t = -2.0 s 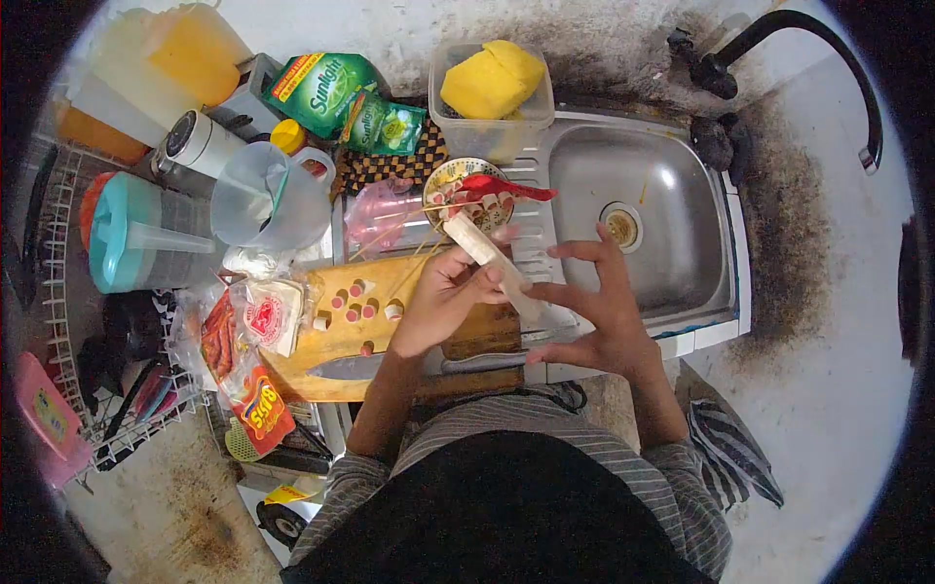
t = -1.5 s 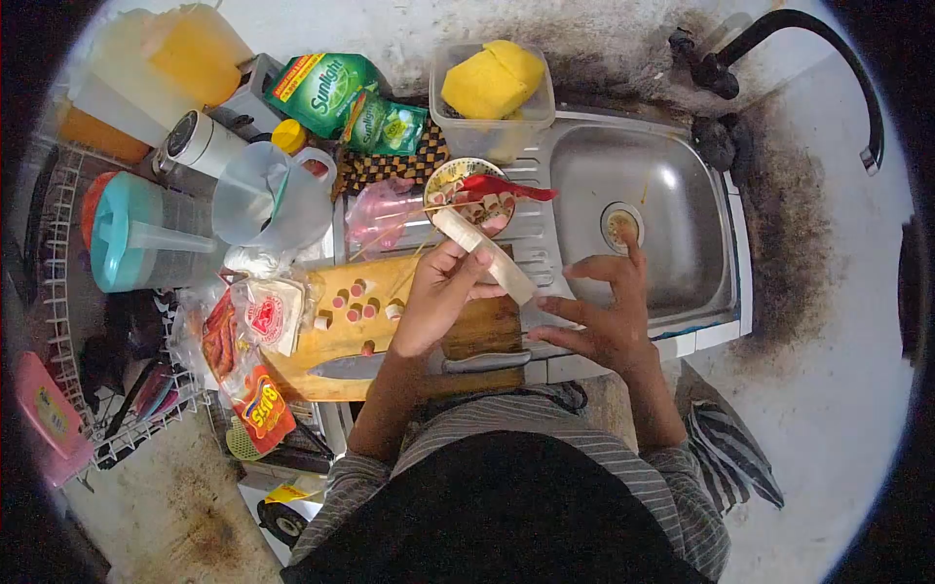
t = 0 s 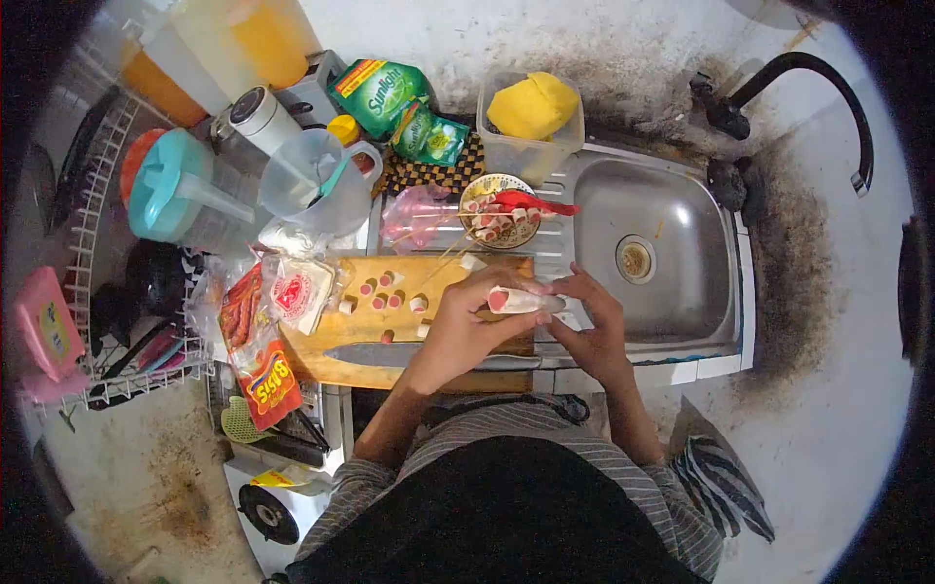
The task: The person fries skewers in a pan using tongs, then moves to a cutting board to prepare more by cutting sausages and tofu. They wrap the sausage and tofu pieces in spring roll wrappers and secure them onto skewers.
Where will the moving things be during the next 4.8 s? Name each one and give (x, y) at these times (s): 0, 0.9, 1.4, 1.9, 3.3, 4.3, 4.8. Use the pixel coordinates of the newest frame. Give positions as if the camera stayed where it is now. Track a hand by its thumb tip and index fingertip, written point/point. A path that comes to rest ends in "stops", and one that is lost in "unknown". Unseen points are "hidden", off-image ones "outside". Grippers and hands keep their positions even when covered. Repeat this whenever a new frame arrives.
sausage rolled in white wrapper: (523, 301) (414, 352) (378, 374) (357, 409) (328, 386) (318, 368) (335, 358)
large kitchen knife: (409, 355) (409, 355) (409, 355) (409, 355) (410, 365) (433, 358) (431, 372)
left hand: (536, 315)/(536, 288) (394, 376)/(373, 342) (341, 391)/(329, 365) (353, 425)/(333, 393) (331, 394)/(342, 383) (322, 387)/(313, 373) (337, 370)/(328, 354)
right hand: (539, 323)/(551, 288) (448, 364)/(442, 333) (407, 383)/(402, 353) (374, 412)/(372, 383) (435, 382)/(432, 360) (487, 394)/(500, 375) (477, 424)/(490, 411)

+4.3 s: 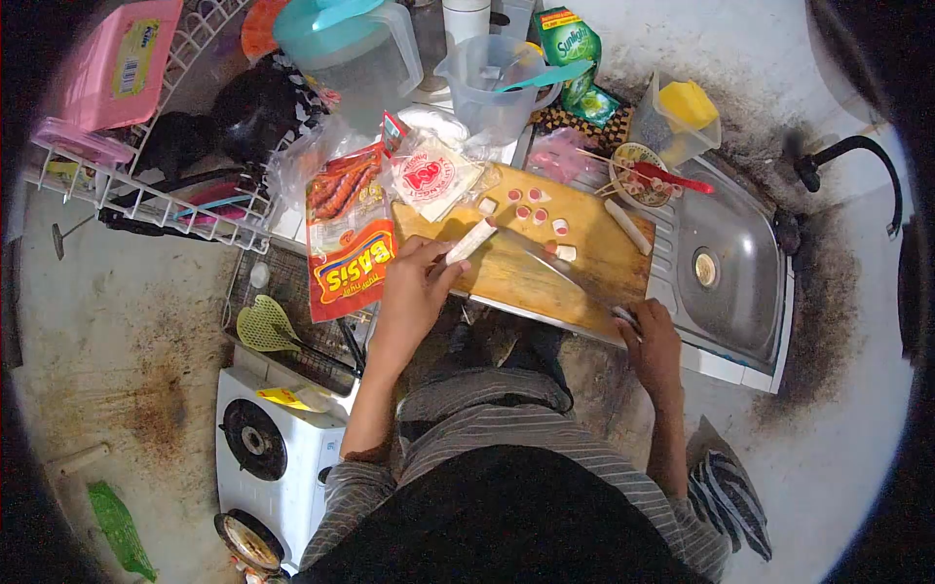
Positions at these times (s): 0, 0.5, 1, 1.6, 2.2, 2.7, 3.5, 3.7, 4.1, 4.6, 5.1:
large kitchen knife: (573, 277) (577, 287) (554, 309) (551, 304) (576, 294) (579, 295) (548, 307) (548, 308) (542, 307) (543, 302) (568, 318)
left hand: (462, 268)/(455, 250) (473, 260)/(471, 239) (487, 249)/(483, 235) (486, 246)/(481, 238) (479, 251)/(477, 234) (463, 260)/(462, 228) (481, 256)/(479, 239) (480, 255)/(479, 242) (480, 253)/(478, 244) (478, 255)/(476, 243) (464, 253)/(457, 231)
right hand: (619, 323)/(633, 307) (616, 345)/(621, 340) (599, 371)/(606, 353) (594, 366)/(607, 356) (612, 354)/(619, 341) (615, 355)/(620, 347) (589, 365)/(601, 356) (588, 367)/(599, 356) (579, 368)/(593, 359) (577, 353)/(590, 346) (617, 365)/(622, 368)

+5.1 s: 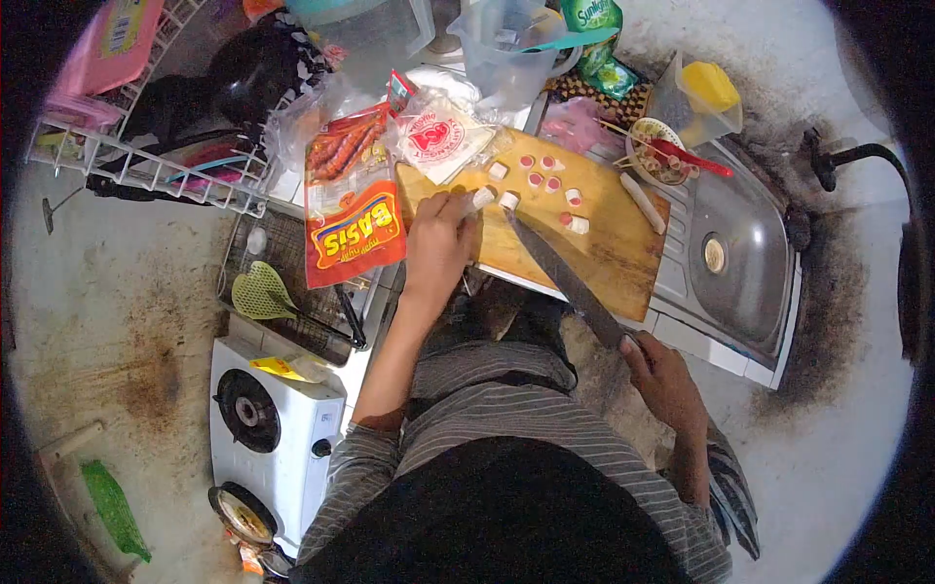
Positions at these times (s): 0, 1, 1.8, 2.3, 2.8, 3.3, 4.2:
sausage rolled in white wrapper: (476, 201) (472, 200) (470, 207) (465, 211) (464, 210) (466, 201) (455, 205)
large kitchen knife: (579, 293) (547, 265) (569, 292) (550, 276) (540, 264) (567, 288) (544, 260)
left hand: (471, 218)/(466, 195) (470, 216)/(467, 208) (461, 229)/(458, 209) (459, 228)/(455, 214) (461, 227)/(457, 215) (452, 229)/(455, 203) (453, 224)/(456, 207)
right hand: (629, 347)/(632, 350) (583, 318)/(603, 310) (618, 354)/(634, 345) (593, 335)/(614, 322) (586, 316)/(605, 306) (622, 343)/(635, 330) (592, 309)/(612, 297)

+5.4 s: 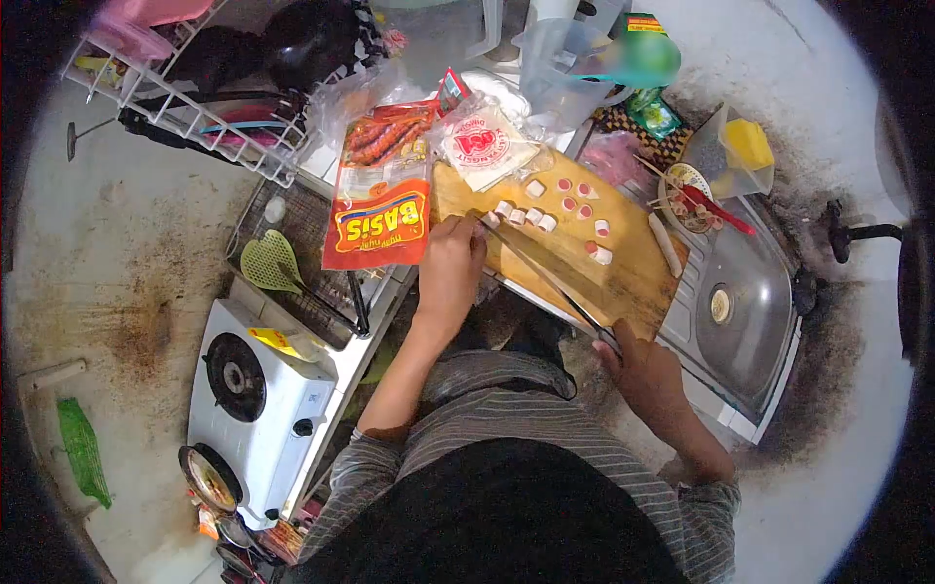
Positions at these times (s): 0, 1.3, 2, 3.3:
large kitchen knife: (560, 292) (645, 282) (636, 239) (638, 237)
left hand: (477, 241)/(476, 231) (482, 207)/(488, 194) (485, 239)/(478, 212) (561, 266)/(562, 231)
right hand: (600, 347)/(619, 335) (656, 348)/(660, 336) (631, 296)/(650, 286) (613, 307)/(626, 293)

